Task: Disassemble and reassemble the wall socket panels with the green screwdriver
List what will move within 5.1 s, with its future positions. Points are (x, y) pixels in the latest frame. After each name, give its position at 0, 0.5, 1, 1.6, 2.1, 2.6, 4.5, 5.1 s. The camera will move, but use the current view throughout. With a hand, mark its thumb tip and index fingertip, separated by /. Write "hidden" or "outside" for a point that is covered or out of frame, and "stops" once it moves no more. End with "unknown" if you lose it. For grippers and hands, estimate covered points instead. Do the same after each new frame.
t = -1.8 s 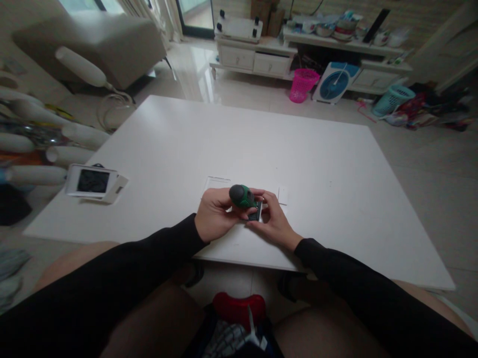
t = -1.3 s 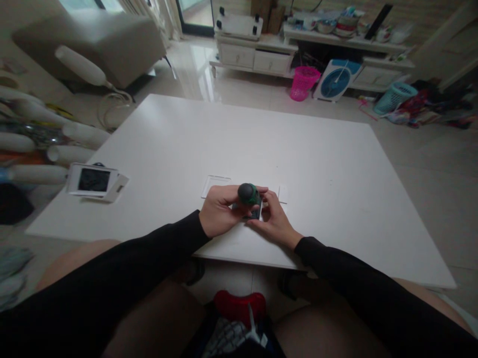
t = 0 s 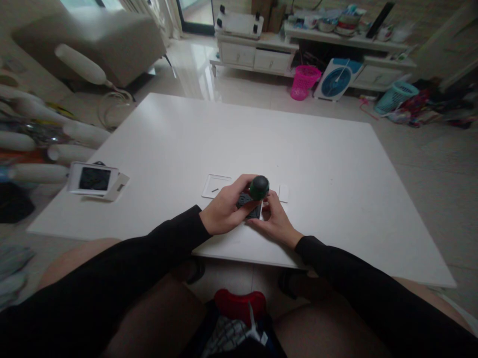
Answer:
green-handled screwdriver: (258, 190) (253, 200) (252, 201) (248, 204) (248, 207) (249, 217) (249, 214) (246, 204)
left hand: (257, 202)/(265, 188) (265, 209)/(263, 201) (265, 211)/(262, 200) (264, 215)/(254, 203) (264, 219)/(255, 204) (264, 222)/(256, 212) (261, 219)/(264, 212) (265, 216)/(262, 199)

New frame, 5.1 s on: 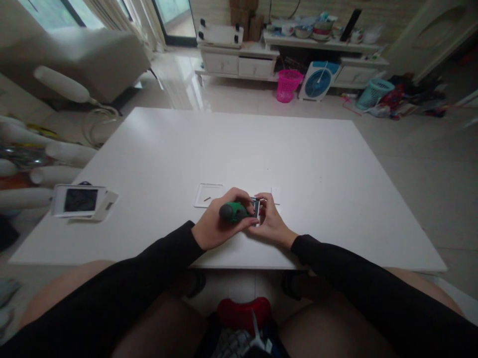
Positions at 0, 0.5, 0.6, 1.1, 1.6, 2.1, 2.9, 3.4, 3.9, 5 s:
green-handled screwdriver: (235, 212) (241, 212) (241, 213) (242, 218) (243, 220) (240, 211) (237, 212) (230, 213) (238, 210) (238, 205)
left hand: (255, 221)/(250, 204) (255, 221)/(253, 213) (256, 221)/(251, 214) (255, 223)/(258, 212) (254, 223)/(256, 215) (251, 220)/(254, 207) (255, 220)/(245, 211) (254, 222)/(242, 203) (250, 218)/(246, 207) (254, 215)/(249, 205)

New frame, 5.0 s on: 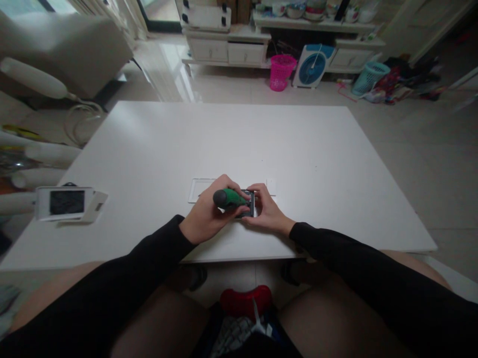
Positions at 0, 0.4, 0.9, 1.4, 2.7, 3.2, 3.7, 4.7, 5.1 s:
green-handled screwdriver: (231, 198) (231, 194) (244, 188) (247, 198) (240, 195) (239, 197) (237, 197) (240, 192) (235, 199)
left hand: (247, 207)/(242, 197) (236, 205)/(244, 191) (250, 198)/(252, 183) (257, 208)/(256, 196) (253, 206)/(248, 177) (254, 206)/(246, 176) (252, 208)/(251, 176) (244, 204)/(250, 170) (250, 207)/(251, 183)

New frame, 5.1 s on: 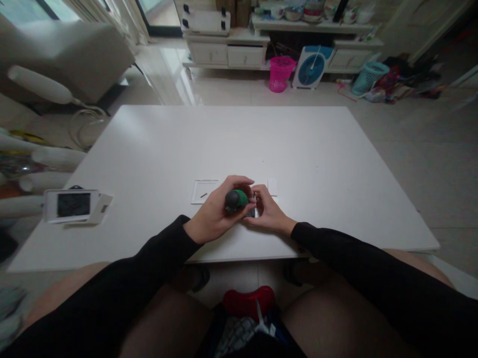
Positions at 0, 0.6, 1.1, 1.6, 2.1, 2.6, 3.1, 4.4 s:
left hand: (252, 207)/(253, 184) (250, 209)/(254, 173) (244, 203)/(252, 177) (254, 203)/(247, 194) (243, 208)/(257, 175) (254, 204)/(248, 196) (253, 202)/(245, 187) (238, 203)/(240, 180)

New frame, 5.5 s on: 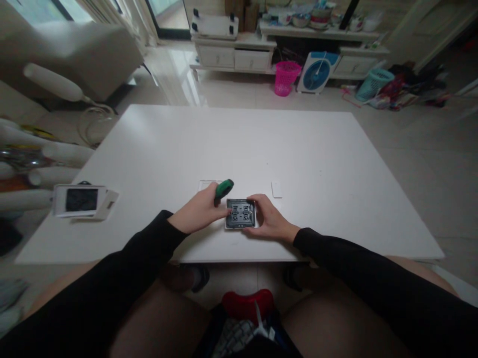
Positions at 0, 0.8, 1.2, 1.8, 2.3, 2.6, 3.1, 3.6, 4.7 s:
green-handled screwdriver: (222, 192) (231, 205) (237, 208) (212, 184) (218, 184) (216, 189) (217, 191) (226, 200) (203, 181)
small dark screw: (207, 195) (207, 195) (207, 195) hidden hidden hidden (238, 203) (249, 213) hidden
left hand: (232, 209)/(221, 199) (233, 227)/(231, 210) (240, 233)/(239, 208) (209, 193)/(211, 189) (220, 193)/(220, 191) (235, 200)/(235, 198) (242, 204)/(232, 202) (256, 216)/(245, 207) (206, 165)/(204, 175)
right hand: (246, 230)/(247, 202) (271, 188)/(268, 185) (270, 197)/(269, 191) (273, 196)/(272, 193) (272, 197)/(271, 195) (266, 204)/(263, 202) (259, 208)/(259, 209) (249, 218)/(250, 221) (246, 223)/(247, 229)

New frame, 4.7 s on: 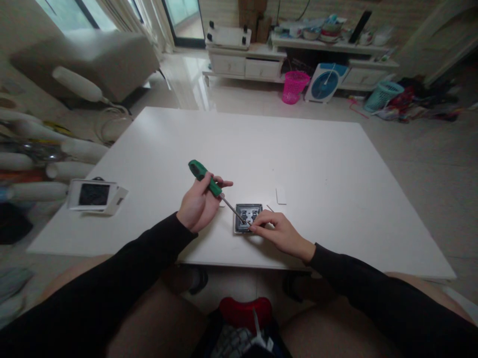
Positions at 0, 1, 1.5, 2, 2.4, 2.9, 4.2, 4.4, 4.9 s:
left hand: (215, 169)/(213, 178) (231, 183)/(218, 173) (224, 177)/(211, 168) (222, 177)/(209, 168) (222, 177)/(209, 167) (223, 177)/(210, 168) (228, 189)/(216, 167) (229, 190)/(220, 168) (232, 193)/(220, 171)
right hand: (250, 228)/(251, 233) (252, 226)/(253, 231) (256, 216)/(257, 223) (258, 212)/(258, 219) (259, 211)/(259, 218) (259, 212)/(257, 220) (254, 224)/(256, 209) (245, 238)/(250, 205) (247, 237)/(252, 205)

